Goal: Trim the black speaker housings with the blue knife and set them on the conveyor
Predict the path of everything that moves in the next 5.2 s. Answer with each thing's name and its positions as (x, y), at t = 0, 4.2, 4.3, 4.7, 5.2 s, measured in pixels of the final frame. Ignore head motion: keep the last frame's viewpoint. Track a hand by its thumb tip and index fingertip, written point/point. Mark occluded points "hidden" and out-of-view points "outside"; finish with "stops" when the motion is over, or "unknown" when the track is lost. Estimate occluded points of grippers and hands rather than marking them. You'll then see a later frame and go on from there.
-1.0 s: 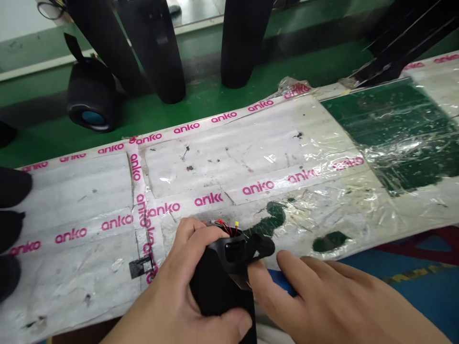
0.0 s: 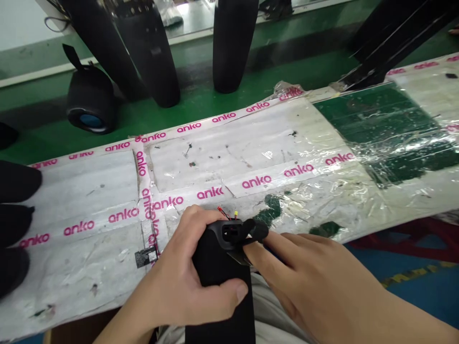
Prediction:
black speaker housing: (221, 282) (193, 327) (197, 323) (194, 316) (197, 309)
blue utility knife: (255, 259) hidden (247, 303) (244, 292) hidden
left hand: (229, 277)/(234, 226) (211, 325)/(206, 256) (213, 322)/(213, 255) (208, 324)/(210, 254) (214, 317)/(216, 257)

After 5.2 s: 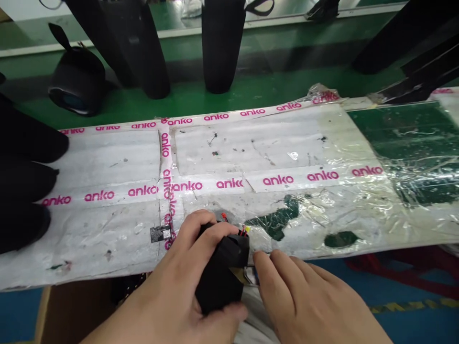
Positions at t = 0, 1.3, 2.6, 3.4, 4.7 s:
black speaker housing: (217, 284) (218, 283) hidden (216, 295) (245, 288)
blue utility knife: hidden (253, 275) (284, 281) (266, 290) (279, 273)

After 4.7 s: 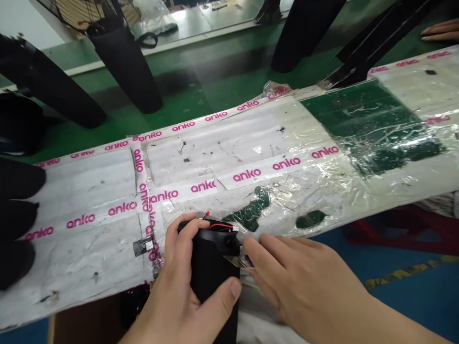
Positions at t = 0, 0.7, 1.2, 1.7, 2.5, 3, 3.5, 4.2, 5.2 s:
black speaker housing: (213, 282) (216, 283) (202, 292) (166, 300) (174, 291) (188, 281) (198, 274) (200, 284) (201, 275)
blue utility knife: (247, 262) (260, 250) (240, 261) (213, 276) (220, 268) (224, 261) (236, 250) hidden (224, 250)
left hand: (223, 264)/(208, 222) (222, 267)/(209, 219) (200, 251)/(180, 217) (134, 264)/(125, 218) (192, 282)/(170, 221) (204, 281)/(189, 218) (203, 279)/(194, 219) (209, 261)/(194, 216) (209, 264)/(194, 215)
right hand: (263, 257)/(245, 250) (275, 263)/(246, 243) unknown

